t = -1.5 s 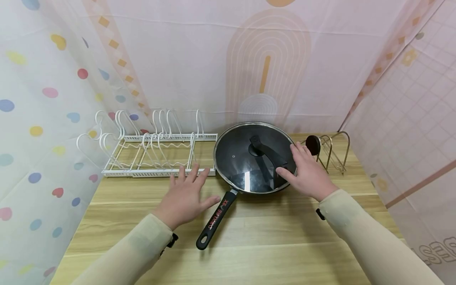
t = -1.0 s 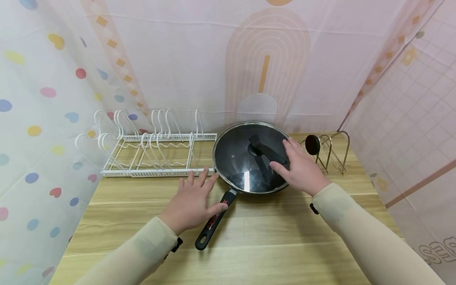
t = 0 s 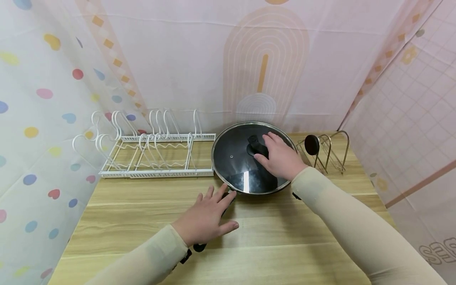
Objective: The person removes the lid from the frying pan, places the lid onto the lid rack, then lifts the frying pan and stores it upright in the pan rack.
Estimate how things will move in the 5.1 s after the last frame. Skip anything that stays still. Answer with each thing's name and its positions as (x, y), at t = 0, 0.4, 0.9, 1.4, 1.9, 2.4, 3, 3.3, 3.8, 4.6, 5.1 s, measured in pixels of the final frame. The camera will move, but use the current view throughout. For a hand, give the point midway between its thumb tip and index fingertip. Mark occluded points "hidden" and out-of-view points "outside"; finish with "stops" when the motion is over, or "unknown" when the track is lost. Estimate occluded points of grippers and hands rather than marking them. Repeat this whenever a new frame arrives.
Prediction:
left hand: (227, 206) (229, 210) (227, 213) (220, 211) stops

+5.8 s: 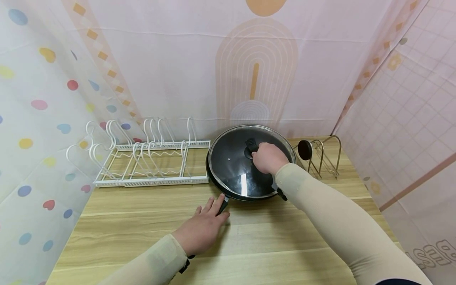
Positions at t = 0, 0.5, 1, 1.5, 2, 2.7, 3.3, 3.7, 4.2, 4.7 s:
glass lid with black handle: (252, 161) (254, 158) (255, 154) (258, 152) (261, 150) (269, 147) (278, 145) (284, 144) (288, 144) (293, 144)
right hand: (245, 152) (247, 147) (249, 144) (252, 142) (255, 143) (264, 142) (274, 142) (278, 142) (283, 142) (287, 141)

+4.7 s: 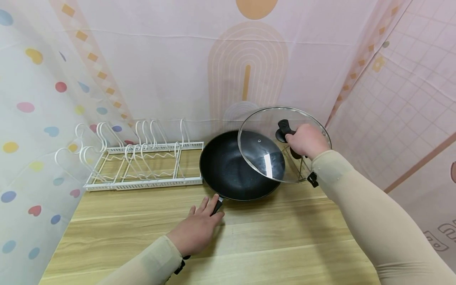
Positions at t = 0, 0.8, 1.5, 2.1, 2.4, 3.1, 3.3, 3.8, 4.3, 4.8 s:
glass lid with black handle: (285, 144) (292, 144) (297, 142) (301, 141) (303, 139) (308, 137) (310, 137) (314, 136) (317, 134) (320, 132)
right hand: (279, 141) (288, 141) (293, 140) (297, 137) (298, 139) (297, 141) (297, 140) (299, 140) stops

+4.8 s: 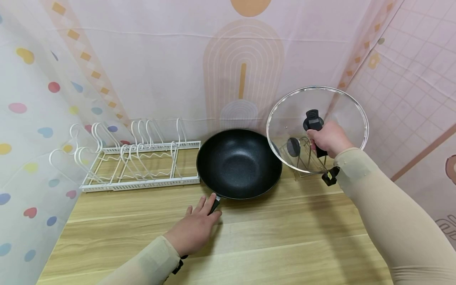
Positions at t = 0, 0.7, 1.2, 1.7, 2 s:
glass lid with black handle: (317, 130) (322, 128) (325, 127) (329, 125) (331, 124)
right hand: (298, 136) (301, 135) (305, 134) (307, 132) (308, 132)

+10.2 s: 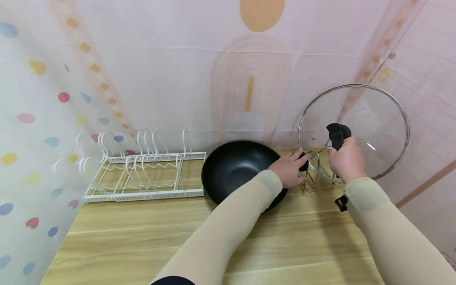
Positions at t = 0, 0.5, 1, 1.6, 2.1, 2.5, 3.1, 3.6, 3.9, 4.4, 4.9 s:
glass lid with black handle: (353, 134) (352, 134) (351, 135) (350, 136) (349, 137) (348, 138) (345, 140) (344, 142) (343, 143) (341, 145) (338, 147)
right hand: (325, 144) (324, 146) (324, 147) (325, 147) (322, 151) (322, 152) (319, 153) (318, 155) (318, 155) (315, 157) (314, 159)

